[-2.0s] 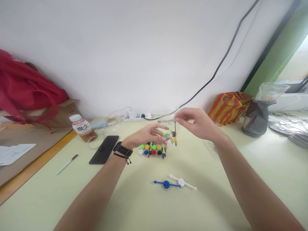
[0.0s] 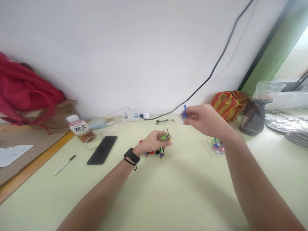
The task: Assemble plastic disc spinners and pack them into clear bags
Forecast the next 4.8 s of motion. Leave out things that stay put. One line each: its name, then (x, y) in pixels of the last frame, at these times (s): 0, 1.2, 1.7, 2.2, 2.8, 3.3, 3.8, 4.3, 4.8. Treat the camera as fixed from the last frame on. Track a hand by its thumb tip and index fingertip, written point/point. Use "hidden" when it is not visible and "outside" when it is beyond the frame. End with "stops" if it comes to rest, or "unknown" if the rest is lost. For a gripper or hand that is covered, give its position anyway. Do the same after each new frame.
clear plastic bag: (165, 139) (166, 140) (167, 140) (167, 140) (167, 139) (167, 137) (172, 162) (175, 167) (175, 169)
black and yellow spinners: (168, 136) (169, 137) (170, 137) (170, 138) (170, 137) (170, 135) (175, 162) (175, 166) (175, 169)
blue and white spinners: (185, 115) (184, 115) (178, 125) (168, 130) (167, 133) (165, 134) (169, 160) (169, 166) (169, 169)
left hand: (173, 145)/(173, 141) (175, 145)/(174, 140) (176, 146)/(176, 141) (176, 146)/(174, 141) (176, 145)/(174, 140) (177, 142)/(175, 137) (180, 168)/(177, 163) (181, 172)/(179, 164) (183, 178)/(181, 166)
right hand: (187, 121)/(185, 123) (190, 112)/(190, 113) (180, 120)/(178, 122) (174, 125)/(172, 126) (173, 124)/(174, 126) (177, 127)/(180, 132) (180, 154)/(177, 151) (175, 173)/(169, 165) (176, 174)/(170, 169)

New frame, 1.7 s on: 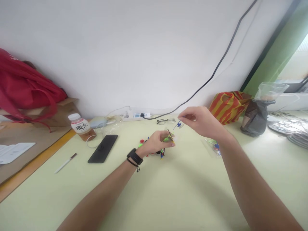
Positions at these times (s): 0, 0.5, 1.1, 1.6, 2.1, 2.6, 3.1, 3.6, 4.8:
clear plastic bag: (168, 140) (168, 140) (168, 139) (168, 137) (173, 162) (176, 167) (176, 169) (175, 170) (166, 159)
black and yellow spinners: (171, 137) (171, 138) (171, 137) (171, 135) (176, 162) (176, 166) (176, 169) hidden (168, 165)
blue and white spinners: (180, 124) (169, 130) (169, 133) (167, 134) (170, 160) (170, 166) (170, 169) (171, 171) (165, 161)
left hand: (177, 146)/(177, 141) (177, 146)/(176, 141) (178, 145)/(175, 140) (178, 142)/(176, 137) (181, 168)/(178, 163) (182, 172)/(180, 164) (184, 178)/(182, 166) (186, 184)/(183, 169) (159, 146)/(162, 148)
right hand: (182, 120)/(180, 122) (176, 124)/(174, 126) (174, 124)/(175, 126) (179, 127)/(181, 132) (182, 154)/(178, 151) (176, 173)/(170, 165) (177, 174)/(171, 168) (176, 175)/(177, 172) (174, 154)/(175, 158)

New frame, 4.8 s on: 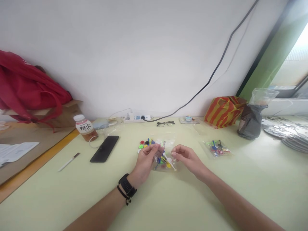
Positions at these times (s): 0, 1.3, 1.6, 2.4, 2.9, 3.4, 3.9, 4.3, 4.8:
clear plastic bag: (165, 158) (169, 169) (168, 168) (168, 173) (169, 167) (169, 167) (169, 163) (168, 163) (167, 160)
black and yellow spinners: (167, 163) (171, 175) (170, 173) (170, 177) (170, 172) (170, 172) (170, 166) (170, 167) (169, 163)
blue and white spinners: (164, 159) (170, 173) (169, 171) (169, 174) (169, 170) (169, 170) (169, 165) (168, 165) (167, 161)
left hand: (159, 145)/(161, 147) (164, 153)/(164, 150) (159, 148)/(162, 150) (167, 154)/(167, 156) (164, 151)/(165, 153) (165, 154)/(165, 152) (163, 151)/(164, 149) (162, 151)/(162, 150) (161, 152)/(161, 149)
right hand: (172, 153)/(173, 157) (178, 152)/(175, 151) (180, 152)/(175, 155) (174, 153)/(173, 158) (177, 151)/(176, 153) (175, 153)/(174, 154) (177, 150)/(174, 151) (176, 150)/(175, 150) (178, 151)/(176, 153)

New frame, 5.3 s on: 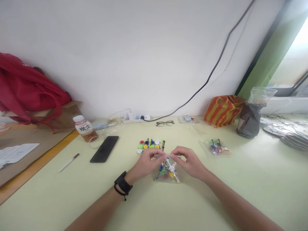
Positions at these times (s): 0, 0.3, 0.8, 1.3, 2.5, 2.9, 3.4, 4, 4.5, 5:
clear plastic bag: (167, 170) (167, 174) (172, 171) (188, 144) (212, 149) stops
yellow disc: hidden hidden hidden hidden hidden hidden (166, 151) (166, 151) (165, 152) (175, 167)
red disc: hidden hidden hidden (154, 151) (154, 151) (154, 151) (154, 151) (155, 149) (157, 146) (158, 144)
group of colored discs: (155, 144) (155, 144) (155, 144) (155, 144) hidden (169, 152) (164, 151) (165, 148) (163, 145) (160, 135)
bunch of colored arrow pointers: (162, 145) (162, 145) (162, 145) (162, 145) (164, 151) (174, 155) (170, 151) (170, 147) (169, 140) (168, 138)
left hand: (167, 157)/(168, 157) (168, 159)/(168, 161) (167, 158)/(163, 161) (154, 142)/(152, 148) (172, 159)/(168, 141) (169, 153)/(170, 141) (152, 141)/(153, 135) (163, 152)/(167, 147) (164, 154)/(168, 152) (175, 170)/(174, 167)
right hand: (171, 156)/(171, 160) (171, 158)/(173, 163) (174, 159)/(174, 163) (185, 147)/(186, 154) (175, 154)/(175, 158) (178, 146)/(176, 142) (173, 157)/(169, 145) (173, 161)/(170, 147) (179, 151)/(172, 145) (178, 149)/(174, 149)

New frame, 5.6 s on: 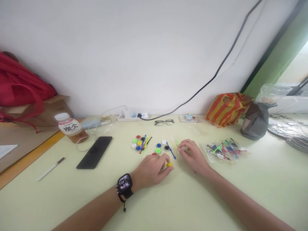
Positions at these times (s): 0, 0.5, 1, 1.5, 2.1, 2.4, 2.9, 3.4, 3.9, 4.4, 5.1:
yellow disc: (169, 165) (165, 158) (165, 165) (164, 167) (164, 171) (167, 170) (164, 164) (163, 164) (164, 165) (166, 168) (166, 168)
yellow arrow pointer: hidden hidden (185, 160) (165, 169) (168, 170) (165, 174) (164, 166) (165, 168) stops
left hand: (171, 168)/(169, 165) (167, 160)/(164, 161) (171, 172)/(169, 165) (168, 171)/(170, 168) (167, 174)/(169, 173) (166, 172)/(167, 170) (163, 168)/(162, 164) (163, 168)/(162, 164) (163, 168)/(163, 163) (166, 172)/(165, 168) (166, 172)/(164, 168)
right hand: (180, 149)/(179, 151) (183, 148)/(183, 151) (178, 156)/(177, 159) (171, 168)/(166, 170) (171, 171)/(168, 171) (174, 167)/(171, 161) (173, 167)/(173, 177) (176, 161)/(188, 181) (171, 172)/(168, 156) (170, 173)/(171, 171) (171, 170)/(177, 179)

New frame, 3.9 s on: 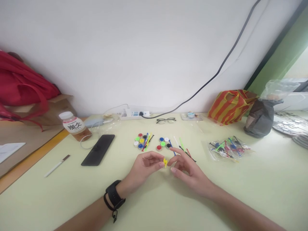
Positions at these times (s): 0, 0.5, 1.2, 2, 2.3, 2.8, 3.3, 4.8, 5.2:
yellow disc: (166, 162) (168, 165) (168, 165) (182, 151) (194, 143) (190, 144) stops
yellow arrow pointer: (166, 164) (168, 165) (168, 165) (182, 149) (194, 142) (189, 143) stops
red disc: (159, 148) (159, 148) (159, 148) hidden hidden (160, 152) (161, 161) (162, 165) (158, 157)
red arrow pointer: (190, 153) (190, 153) (190, 153) (190, 153) (190, 153) (189, 151) (190, 151) (179, 144) (174, 151)
left hand: (164, 164)/(164, 160) (167, 169)/(166, 165) (168, 169)/(166, 165) (164, 170)/(165, 149) (161, 166)/(165, 150) (160, 161)/(165, 162) (164, 169)/(167, 165) (166, 171)/(167, 169) (164, 162)/(163, 158)
right hand: (173, 169)/(170, 153) (171, 169)/(172, 167) (172, 167)/(179, 176) (184, 150)/(187, 158) (196, 143)/(200, 148) (190, 158)/(197, 157) (192, 159)/(193, 161) (184, 150)/(183, 153) (180, 157)/(179, 161)

